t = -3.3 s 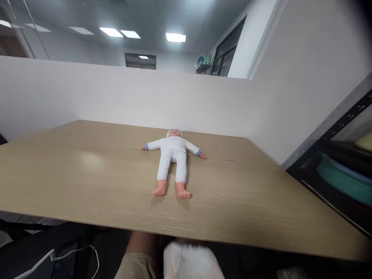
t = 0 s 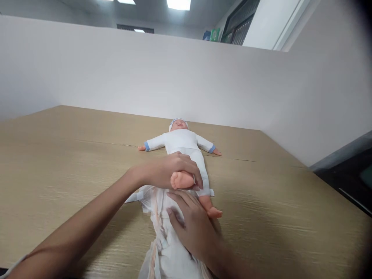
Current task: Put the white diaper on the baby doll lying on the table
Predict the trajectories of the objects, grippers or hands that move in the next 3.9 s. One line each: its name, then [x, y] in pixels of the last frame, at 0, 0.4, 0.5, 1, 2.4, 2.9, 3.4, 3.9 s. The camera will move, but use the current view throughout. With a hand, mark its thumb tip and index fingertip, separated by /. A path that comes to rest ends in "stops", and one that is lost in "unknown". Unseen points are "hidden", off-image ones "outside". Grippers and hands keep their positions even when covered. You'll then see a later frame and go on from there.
baby doll in white outfit: [183, 150] [184, 150] [184, 151] [180, 149] [177, 142] [178, 147] [177, 153] [177, 154]
white diaper: [173, 232] [177, 237] [177, 237] [177, 237] [178, 181] [177, 185] stops
left hand: [195, 187]/[200, 191] [181, 195]/[203, 193] [182, 195]/[211, 189] [186, 189]/[204, 183] [196, 149]/[200, 138] [192, 164]/[197, 152] [166, 188]/[173, 175] [144, 195]/[163, 189]
right hand: [173, 207]/[168, 195] [208, 206]/[212, 193] [211, 203]/[215, 191] [205, 207]/[213, 190] [172, 157]/[168, 149] [197, 173]/[202, 163] [204, 186]/[188, 174] [207, 190]/[193, 191]

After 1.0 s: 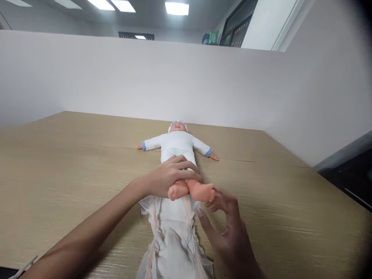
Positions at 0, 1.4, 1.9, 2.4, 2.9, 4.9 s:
baby doll in white outfit: [178, 151] [172, 144] [173, 149] [175, 155] [175, 156] [174, 161]
white diaper: [175, 236] [176, 183] [174, 187] [174, 187] [174, 187] [174, 164]
left hand: [183, 190]/[200, 184] [190, 151]/[194, 140] [187, 166]/[192, 154] [162, 190]/[170, 177] [143, 197]/[161, 191] [167, 142]/[167, 149]
right hand: [202, 208]/[209, 191] [170, 159]/[167, 152] [194, 175]/[200, 165] [201, 187]/[185, 176] [205, 191]/[191, 192] [186, 148]/[183, 151]

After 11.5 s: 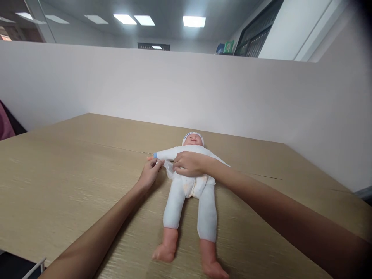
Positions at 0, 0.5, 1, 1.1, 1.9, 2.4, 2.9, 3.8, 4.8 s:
left hand: [165, 159]/[159, 168] [177, 153]/[172, 160] [191, 158]/[184, 162] [192, 160]/[186, 160] [180, 155]/[179, 153] [183, 157]/[179, 156] [185, 159]/[178, 154] [192, 195]/[179, 194] [189, 193]/[180, 190]

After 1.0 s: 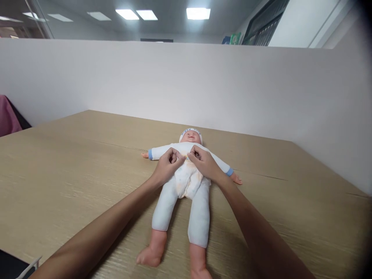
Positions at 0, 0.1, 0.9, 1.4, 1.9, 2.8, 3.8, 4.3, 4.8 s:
left hand: [185, 155]/[178, 159] [186, 158]/[180, 158] [174, 152]/[174, 150] [177, 154]/[174, 153] [179, 156]/[174, 151] [185, 194]/[171, 193] [181, 193]/[172, 189] [179, 191]/[169, 181] [179, 188]/[169, 181]
right hand: [188, 153]/[194, 158] [189, 154]/[193, 158] [181, 153]/[186, 160] [183, 155]/[188, 159] [188, 155]/[188, 151] [190, 200]/[193, 203] [193, 199]/[200, 192] [196, 195]/[205, 194] [196, 194]/[203, 195]

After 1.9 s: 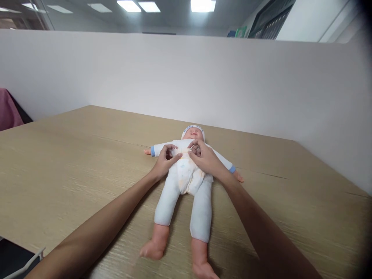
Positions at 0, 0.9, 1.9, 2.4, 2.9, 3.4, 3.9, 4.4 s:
left hand: [182, 154]/[176, 148] [188, 191]/[174, 190] [184, 190]/[175, 186] [182, 188]/[171, 178] [182, 185]/[171, 178] [182, 186]/[180, 184] [180, 184]/[183, 175] [179, 183]/[183, 173]
right hand: [191, 152]/[190, 149] [193, 197]/[195, 200] [195, 196]/[202, 189] [199, 193]/[207, 191] [199, 192]/[205, 192] [197, 195]/[196, 194] stops

